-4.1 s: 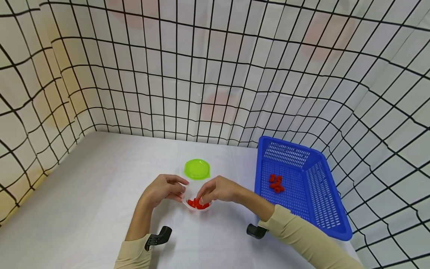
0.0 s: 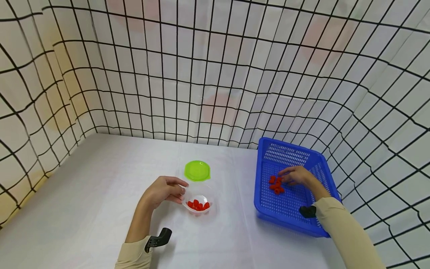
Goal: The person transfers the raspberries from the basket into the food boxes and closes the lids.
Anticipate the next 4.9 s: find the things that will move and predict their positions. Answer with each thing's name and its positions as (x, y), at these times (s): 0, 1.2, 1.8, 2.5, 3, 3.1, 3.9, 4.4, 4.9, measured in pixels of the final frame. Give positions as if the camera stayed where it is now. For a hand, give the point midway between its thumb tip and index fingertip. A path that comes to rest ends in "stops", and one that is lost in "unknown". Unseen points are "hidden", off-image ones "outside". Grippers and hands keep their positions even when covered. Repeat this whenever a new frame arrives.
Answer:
red raspberry: (280, 180) (279, 179) (281, 168) (267, 159) (247, 157) (242, 158) (206, 177) (196, 186) (193, 189)
right hand: (284, 178) (286, 177) (284, 169) (271, 159) (250, 157) (246, 157) (209, 177) (200, 186) (197, 189)

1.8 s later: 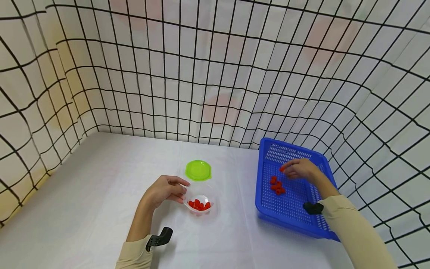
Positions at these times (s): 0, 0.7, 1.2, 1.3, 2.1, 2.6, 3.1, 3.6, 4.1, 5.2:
red raspberry: (282, 169) (269, 159) (249, 157) (244, 158) (207, 177) (198, 186) (195, 189) (194, 191) (198, 196) (197, 197)
right hand: (286, 169) (272, 159) (252, 157) (248, 157) (210, 177) (201, 186) (198, 189) (197, 191) (198, 190) (218, 171)

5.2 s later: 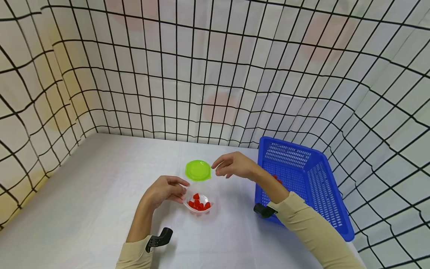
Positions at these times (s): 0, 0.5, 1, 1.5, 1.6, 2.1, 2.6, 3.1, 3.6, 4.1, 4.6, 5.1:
red raspberry: (282, 190) (282, 190) (282, 190) (282, 190) (282, 190) (282, 190) (282, 190) (282, 189) (283, 189) (283, 186) (284, 173) (274, 166)
right hand: (217, 170) (240, 159) (265, 159) (281, 171) (282, 173) (287, 182) (288, 185) (286, 188) (286, 189) (286, 188) (285, 174) (276, 166)

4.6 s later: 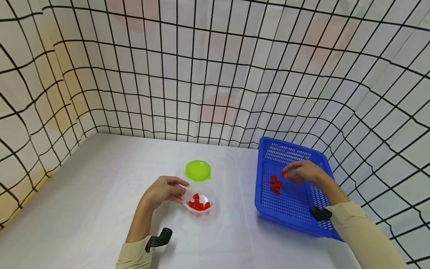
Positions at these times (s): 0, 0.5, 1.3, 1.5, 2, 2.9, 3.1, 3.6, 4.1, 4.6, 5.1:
red raspberry: (284, 173) (274, 166) (238, 163) (228, 166) (208, 176) (194, 187) (193, 189) (192, 191) (192, 197) stops
right hand: (285, 174) (276, 166) (240, 163) (231, 167) (211, 176) (197, 186) (197, 188) (196, 190) (196, 190) (201, 183) (224, 165)

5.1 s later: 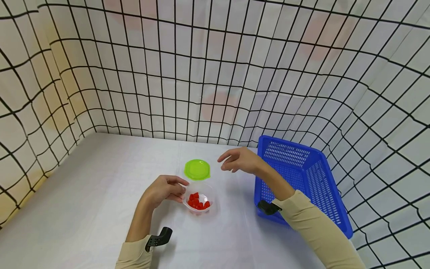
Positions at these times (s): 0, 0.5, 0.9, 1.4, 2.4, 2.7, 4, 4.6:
red raspberry: (278, 182) (278, 182) (278, 182) (278, 182) (278, 182) (278, 182) (277, 182) (281, 171)
right hand: (223, 164) (252, 159) (270, 165) (283, 170) (284, 179) (284, 179) (283, 181) (284, 173)

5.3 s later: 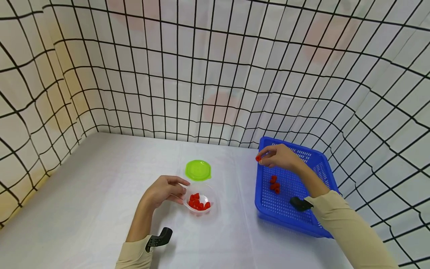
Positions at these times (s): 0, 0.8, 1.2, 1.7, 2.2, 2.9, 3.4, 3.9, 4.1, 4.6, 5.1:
red raspberry: (259, 158) (218, 173) (208, 180) (202, 186) (202, 188) (205, 195) (205, 199) stops
right hand: (261, 161) (221, 174) (210, 182) (205, 187) (205, 189) (206, 189) (206, 187) (219, 165) (227, 160) (252, 156) (273, 162)

